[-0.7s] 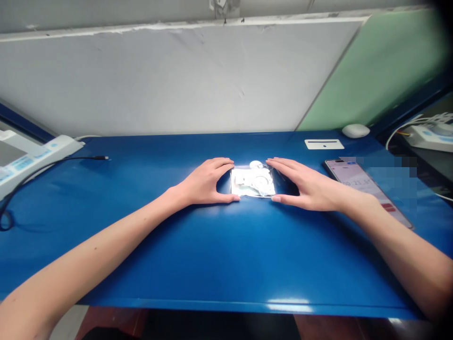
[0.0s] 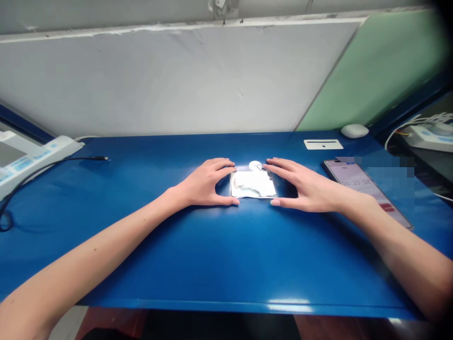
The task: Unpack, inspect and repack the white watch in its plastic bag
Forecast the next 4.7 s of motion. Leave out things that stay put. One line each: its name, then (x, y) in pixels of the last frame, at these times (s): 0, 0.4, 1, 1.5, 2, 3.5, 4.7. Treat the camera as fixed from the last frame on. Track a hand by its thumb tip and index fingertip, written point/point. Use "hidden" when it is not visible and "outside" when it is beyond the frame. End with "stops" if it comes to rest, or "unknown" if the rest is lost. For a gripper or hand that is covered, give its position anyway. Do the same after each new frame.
left hand: (238, 206)/(239, 171) (238, 194)/(239, 173) (236, 193)/(238, 156) (237, 201)/(243, 165) (237, 201)/(239, 170) (237, 202)/(237, 170) (245, 199)/(243, 170)
right hand: (274, 204)/(265, 166) (273, 194)/(260, 175) (273, 178)/(269, 170) (271, 176)/(265, 170) (269, 196)/(262, 169) (269, 198)/(265, 165) (271, 183)/(258, 172)

